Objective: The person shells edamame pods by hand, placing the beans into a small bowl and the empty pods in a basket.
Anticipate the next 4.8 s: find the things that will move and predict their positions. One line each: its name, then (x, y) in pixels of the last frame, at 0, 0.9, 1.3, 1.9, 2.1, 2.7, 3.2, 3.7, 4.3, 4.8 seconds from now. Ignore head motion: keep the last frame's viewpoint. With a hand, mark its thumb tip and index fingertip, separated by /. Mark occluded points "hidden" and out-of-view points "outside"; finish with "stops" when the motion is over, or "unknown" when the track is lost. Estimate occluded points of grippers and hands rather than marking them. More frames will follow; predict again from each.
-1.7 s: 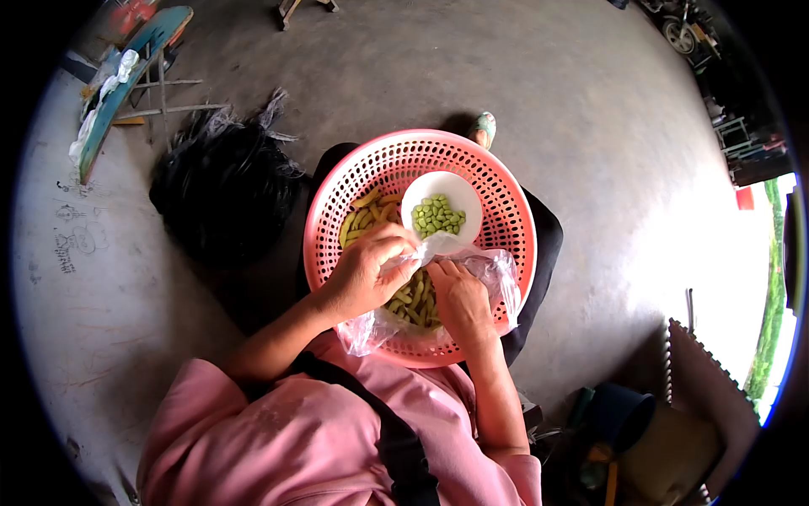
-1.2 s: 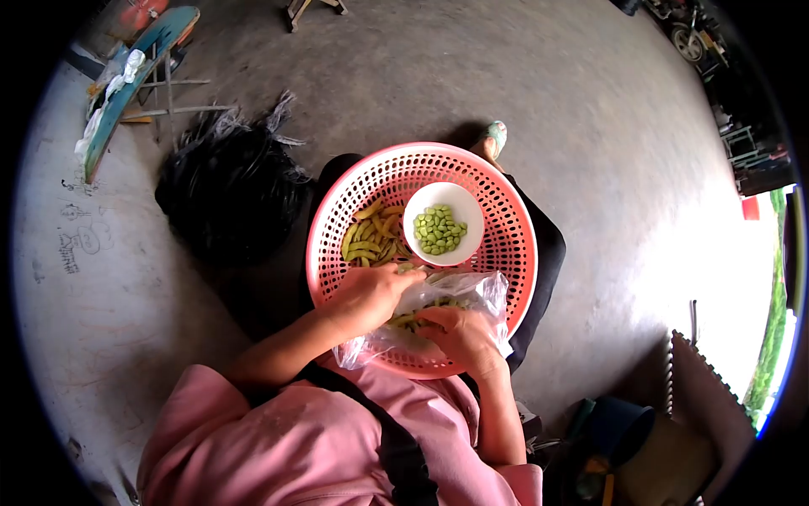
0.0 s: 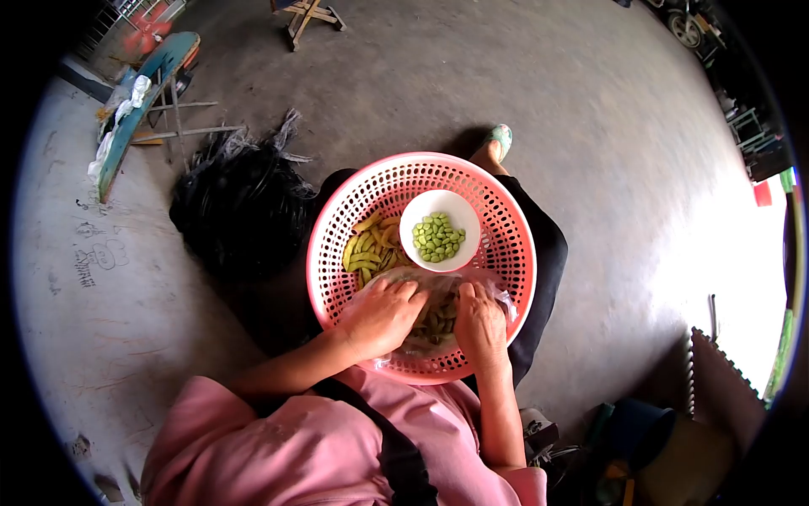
left hand: (408, 318)/(421, 293) (417, 290)/(418, 291) (414, 291)/(417, 290) (411, 294)/(414, 291) (408, 294)/(414, 293) (407, 293)/(411, 291) (423, 292)/(414, 296) (412, 301)/(410, 294) (403, 296)/(401, 290) (402, 293)/(403, 284)
right hand: (464, 299)/(468, 294) (430, 307)/(431, 296) (430, 306)/(430, 292) (424, 311)/(424, 292) (422, 311)/(422, 295) (420, 301)/(422, 297) (427, 299)/(422, 299) (422, 304)/(421, 298) stops

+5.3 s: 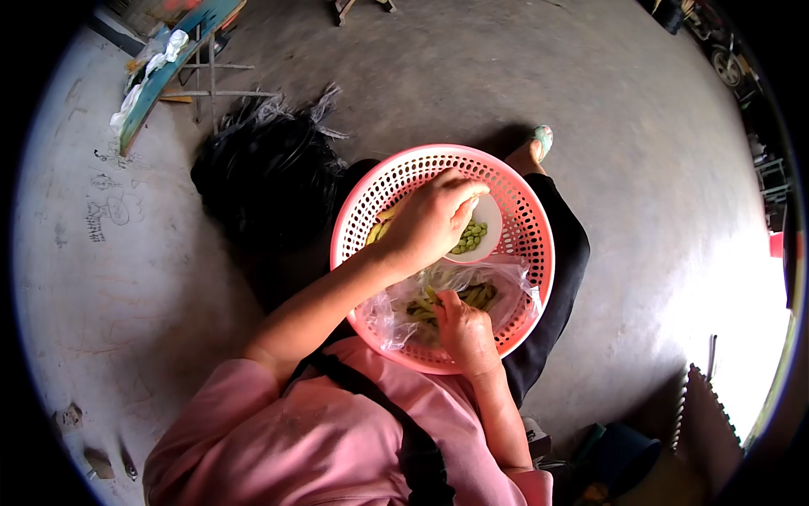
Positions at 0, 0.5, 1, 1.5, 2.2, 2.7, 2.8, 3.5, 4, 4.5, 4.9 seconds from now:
green edamame pod: (432, 296) (432, 296) (431, 296) (431, 296) (438, 292) (450, 280) (448, 280) (440, 285) (447, 280) stops
left hand: (473, 202)/(481, 187) (457, 217)/(468, 200) (456, 227)/(467, 211) (462, 246)/(480, 225) (472, 224)/(485, 207) (447, 290)/(441, 289) (445, 289)/(440, 291) (437, 292)/(432, 304) (447, 285)/(444, 292) (450, 288)/(447, 291) (451, 291)/(452, 291)
right hand: (437, 307)/(444, 302) (437, 310)/(443, 302) (436, 309)/(444, 302) (436, 309)/(445, 303) (441, 303)/(448, 297) (455, 295)/(457, 284) (453, 296)/(454, 285) (444, 303)/(446, 295) (449, 299)/(453, 292) (448, 300)/(453, 304) (450, 300)/(452, 302)

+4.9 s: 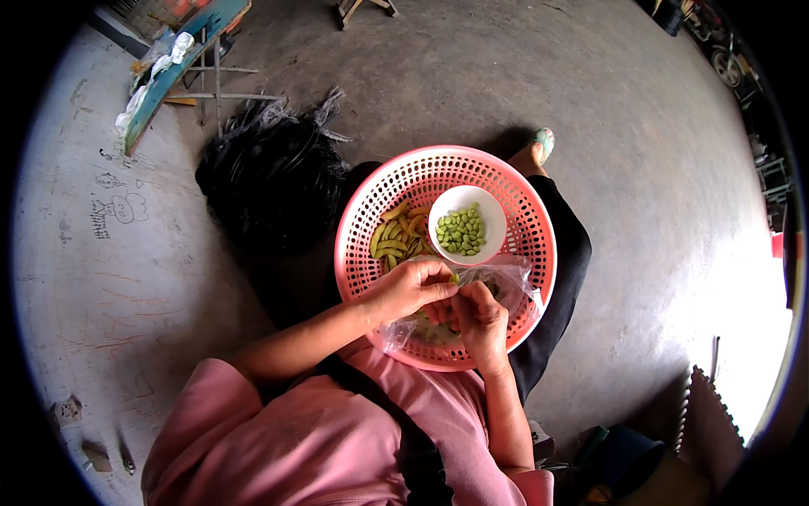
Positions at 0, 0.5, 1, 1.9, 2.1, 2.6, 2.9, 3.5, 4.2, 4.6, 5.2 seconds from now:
left hand: (455, 289)/(456, 289) (441, 289)/(449, 288) (442, 289)/(448, 287) (448, 313)/(432, 325) (453, 320)/(436, 321) (475, 243)/(485, 245) (480, 192)/(494, 190) (472, 196)/(479, 177) (444, 298)/(448, 285) (444, 300)/(450, 285) (455, 303)/(451, 301)
right hand: (454, 298)/(456, 300) (448, 299)/(454, 299) (447, 300)/(450, 296) (440, 276)/(443, 265) (457, 290)/(461, 288) (465, 313)/(465, 312) (448, 317)/(456, 302) (438, 327)/(442, 309) (450, 317)/(451, 296) (448, 320)/(451, 312) (459, 294)/(463, 288)

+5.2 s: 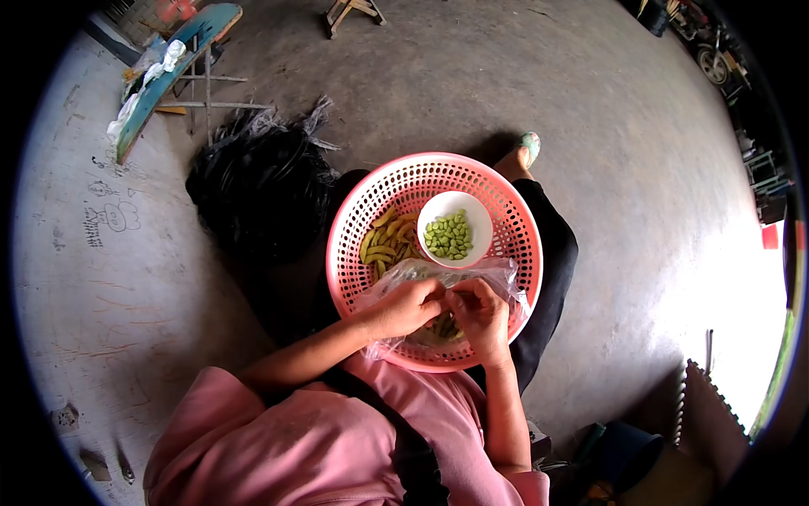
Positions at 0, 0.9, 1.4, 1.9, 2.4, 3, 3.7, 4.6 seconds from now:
left hand: (446, 304)/(443, 303) (433, 293)/(440, 287) (432, 292)/(441, 286) (432, 287)/(439, 288) (435, 294)/(440, 296) (432, 294)/(439, 295) (451, 293)/(445, 299) (451, 305)/(445, 305)

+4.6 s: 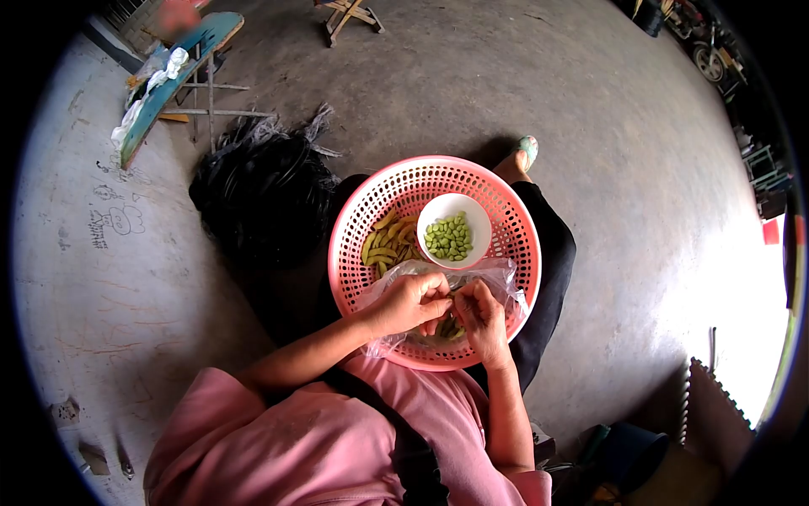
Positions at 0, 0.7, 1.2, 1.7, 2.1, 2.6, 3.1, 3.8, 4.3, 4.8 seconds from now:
green edamame pod: (453, 292) (440, 287) (439, 288) (439, 289) (438, 291) (436, 296) (439, 291) (437, 284) (437, 287) (445, 288)
left hand: (449, 303)/(443, 303) (437, 292)/(435, 287) (436, 293)/(437, 286) (430, 293)/(434, 286) (429, 287)/(434, 282) (444, 253)/(458, 239) (438, 262)/(441, 250) (436, 294)/(432, 302) (427, 294)/(426, 300) (437, 297)/(427, 302)
right hand: (455, 300)/(460, 300) (445, 303)/(448, 292) (446, 304)/(448, 292) (441, 306)/(445, 292) (438, 306)/(447, 294) (436, 308)/(446, 297) (441, 303)/(449, 293) (449, 302)/(447, 287) (447, 304)/(446, 293) (449, 300)/(447, 296)

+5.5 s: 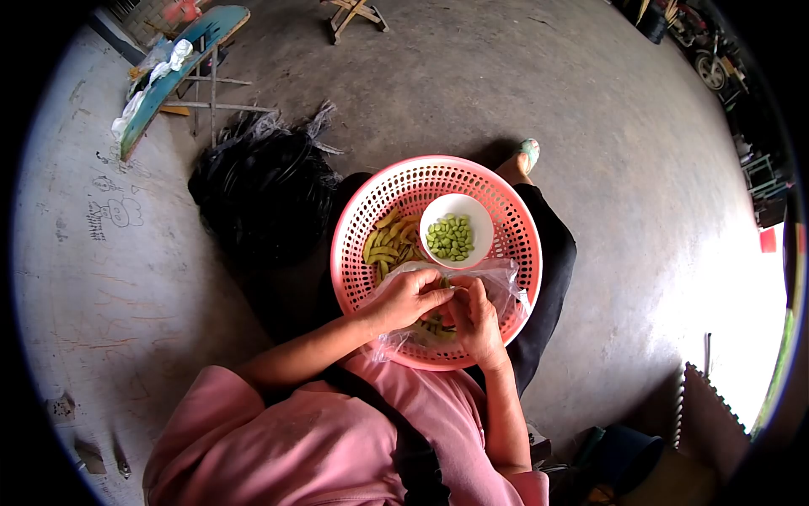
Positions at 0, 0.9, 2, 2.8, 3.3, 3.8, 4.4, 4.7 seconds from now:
left hand: (452, 293)/(444, 296) (453, 298)/(444, 301) (443, 285)/(442, 292) (421, 183)/(449, 191) (452, 157)/(462, 156) (444, 207)/(446, 193) (441, 292)/(444, 294) (444, 295)/(450, 296)

